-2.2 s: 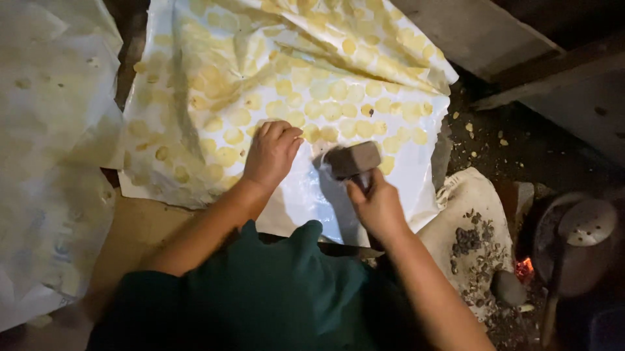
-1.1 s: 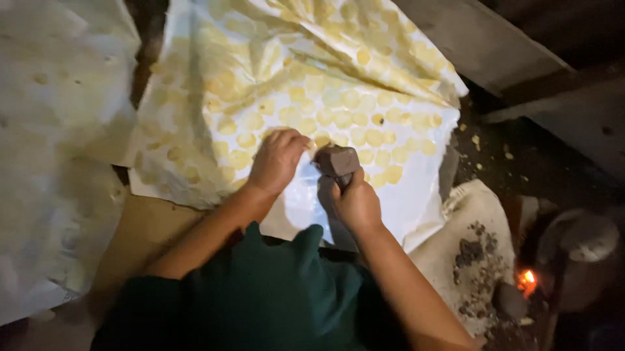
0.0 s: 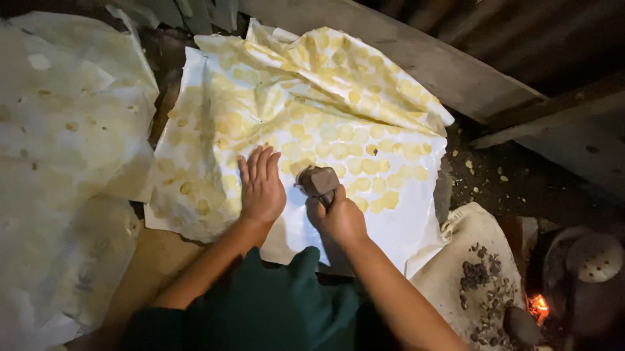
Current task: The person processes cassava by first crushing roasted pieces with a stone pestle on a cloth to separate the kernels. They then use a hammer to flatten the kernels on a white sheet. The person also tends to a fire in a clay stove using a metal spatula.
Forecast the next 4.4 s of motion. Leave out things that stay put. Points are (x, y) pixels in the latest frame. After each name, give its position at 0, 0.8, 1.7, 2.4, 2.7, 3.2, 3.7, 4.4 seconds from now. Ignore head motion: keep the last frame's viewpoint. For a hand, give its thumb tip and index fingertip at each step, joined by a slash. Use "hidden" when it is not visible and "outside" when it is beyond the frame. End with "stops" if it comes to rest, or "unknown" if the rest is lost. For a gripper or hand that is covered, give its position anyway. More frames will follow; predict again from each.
metal hammer with dark handle: (320, 185) (322, 174) (392, 207) (396, 214) stops
perforated metal spatula: (586, 273) (586, 273) (586, 273) (583, 291) outside (620, 335) (623, 326) (608, 328)
right hand: (317, 207)/(334, 197) (319, 196)/(334, 188) (380, 236)/(393, 230) outside/(581, 346) outside outside outside outside

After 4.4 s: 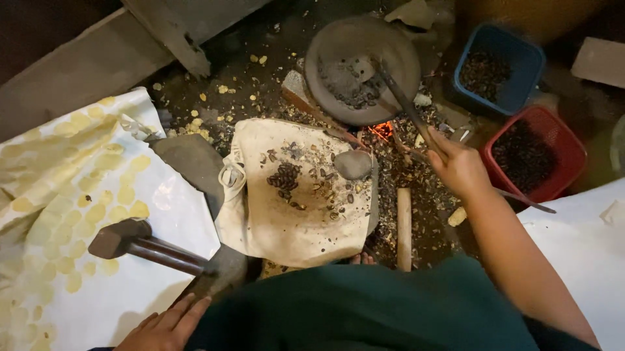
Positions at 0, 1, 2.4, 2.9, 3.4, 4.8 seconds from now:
long thin stick: (496, 190) (477, 185) (493, 202) (487, 150) stops
left hand: outside/(208, 299) (192, 350)/(193, 296) outside/(202, 304) outside/(186, 300) outside/(188, 301) outside/(206, 321)
right hand: (431, 154)/(431, 129) (419, 161)/(419, 154) (421, 166)/(416, 165) (394, 186)/(393, 187) (392, 219)/(396, 222) (405, 191)/(410, 190)

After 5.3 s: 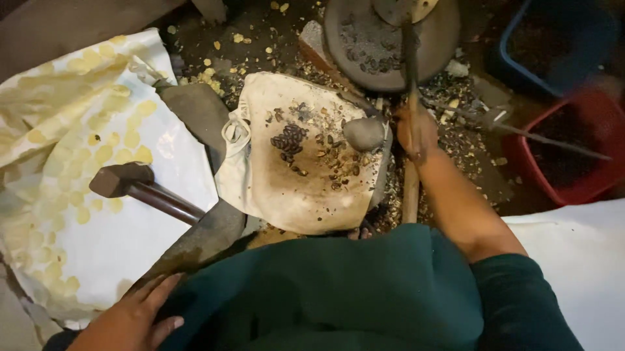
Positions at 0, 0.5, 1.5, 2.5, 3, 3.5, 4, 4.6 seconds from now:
round grey stone pestle: (363, 134) (363, 134) (363, 134) (332, 119) (333, 135) (364, 126) (331, 131) (324, 164)
left hand: (180, 322)/(180, 271) (190, 315)/(190, 268) (308, 145)/(306, 125) (308, 146)/(304, 137) (313, 151)/(308, 133) (318, 146)/(316, 136) (306, 144)/(307, 136) (307, 145)/(305, 136)
right hand: (410, 109)/(408, 111) (417, 136)/(418, 127) (354, 176)/(354, 171) (323, 128)/(331, 103) (326, 142)/(333, 120) (351, 121)/(367, 112) (323, 141)/(329, 118) (316, 175)/(321, 152)

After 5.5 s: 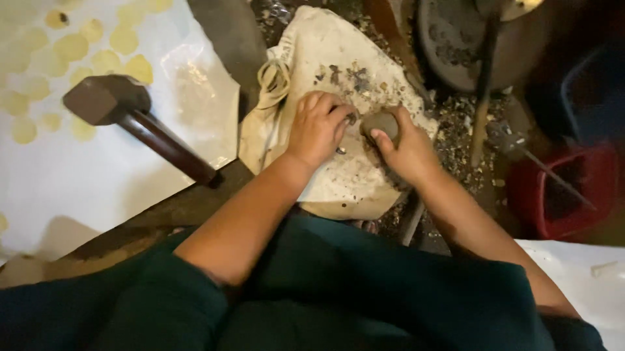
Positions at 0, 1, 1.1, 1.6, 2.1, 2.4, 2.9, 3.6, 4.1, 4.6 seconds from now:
round grey stone pestle: (379, 127) (356, 127) (373, 121) (381, 135) (356, 120) (373, 124) (354, 103) (363, 118) (354, 113) (380, 117)
left hand: (346, 124)/(353, 112) (339, 120)/(341, 102) (341, 122)/(341, 108) (350, 127)/(350, 115) (332, 120)/(335, 108) (341, 125)/(342, 115) (342, 125)/(341, 117) (337, 128)/(336, 113) (338, 121)/(336, 114) (333, 126)/(333, 108)
right hand: (371, 137)/(381, 114) (358, 141)/(365, 113) (365, 133)/(378, 106) (374, 147)/(386, 122) (355, 134)/(365, 108) (367, 134)/(385, 115) (353, 119)/(358, 87) (358, 135)/(362, 106) (355, 135)/(364, 111) (375, 134)/(384, 104)

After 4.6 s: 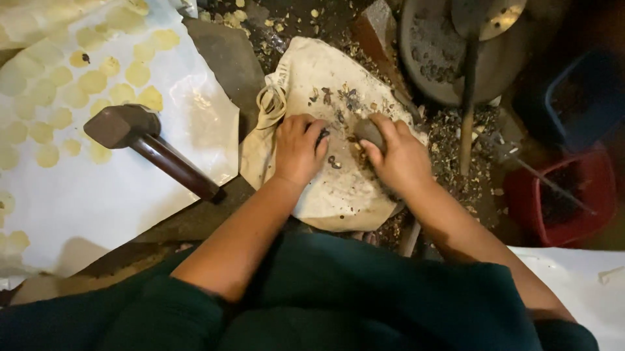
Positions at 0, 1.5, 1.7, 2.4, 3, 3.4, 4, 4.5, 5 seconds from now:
round grey stone pestle: (368, 132) (347, 134) (359, 146) (356, 131) (342, 140) (353, 139) (338, 135) (344, 121) (339, 128)
left hand: (326, 142)/(325, 125) (328, 136)/(326, 128) (337, 142)/(335, 134) (328, 139)/(328, 130) (322, 142)/(319, 121) (327, 135)/(324, 130) (322, 138)/(320, 129) (314, 133)/(320, 121) (321, 139)/(321, 129)
right hand: (364, 147)/(371, 119) (344, 153)/(346, 125) (357, 161)/(355, 133) (351, 148)/(358, 123) (344, 152)/(348, 128) (350, 152)/(356, 129) (345, 152)/(348, 130) (340, 141)/(347, 113) (338, 148)/(349, 122)

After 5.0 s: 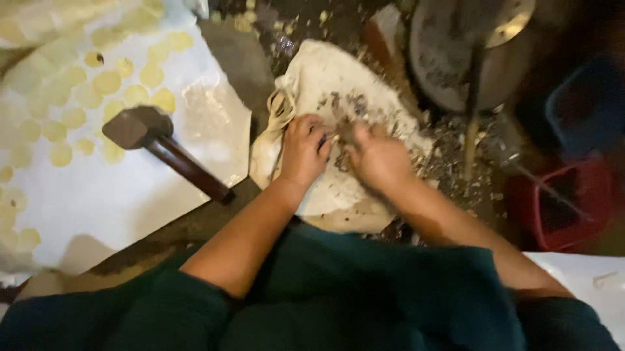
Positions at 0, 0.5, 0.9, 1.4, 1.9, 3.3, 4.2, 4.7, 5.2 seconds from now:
round grey stone pestle: (349, 133) (379, 112) stops
handful of yellow kernels: (354, 155) (354, 155) (354, 155) (354, 155) (354, 155) (354, 155) hidden hidden (341, 171)
left hand: (331, 142)/(331, 133) (329, 141)/(331, 135) (343, 137)/(341, 133) (339, 138)/(350, 145) (340, 157)/(339, 152) (343, 153)/(333, 163) (339, 150)/(335, 152) (353, 170)/(344, 174) (341, 144)/(356, 151)
right hand: (348, 152)/(359, 127) (392, 149)/(390, 133) (378, 182)/(384, 174) (385, 159)/(381, 159) (382, 164)/(381, 158) (370, 185)/(366, 177) (384, 172)/(379, 167) (395, 168)/(389, 167) (376, 171)/(375, 162)

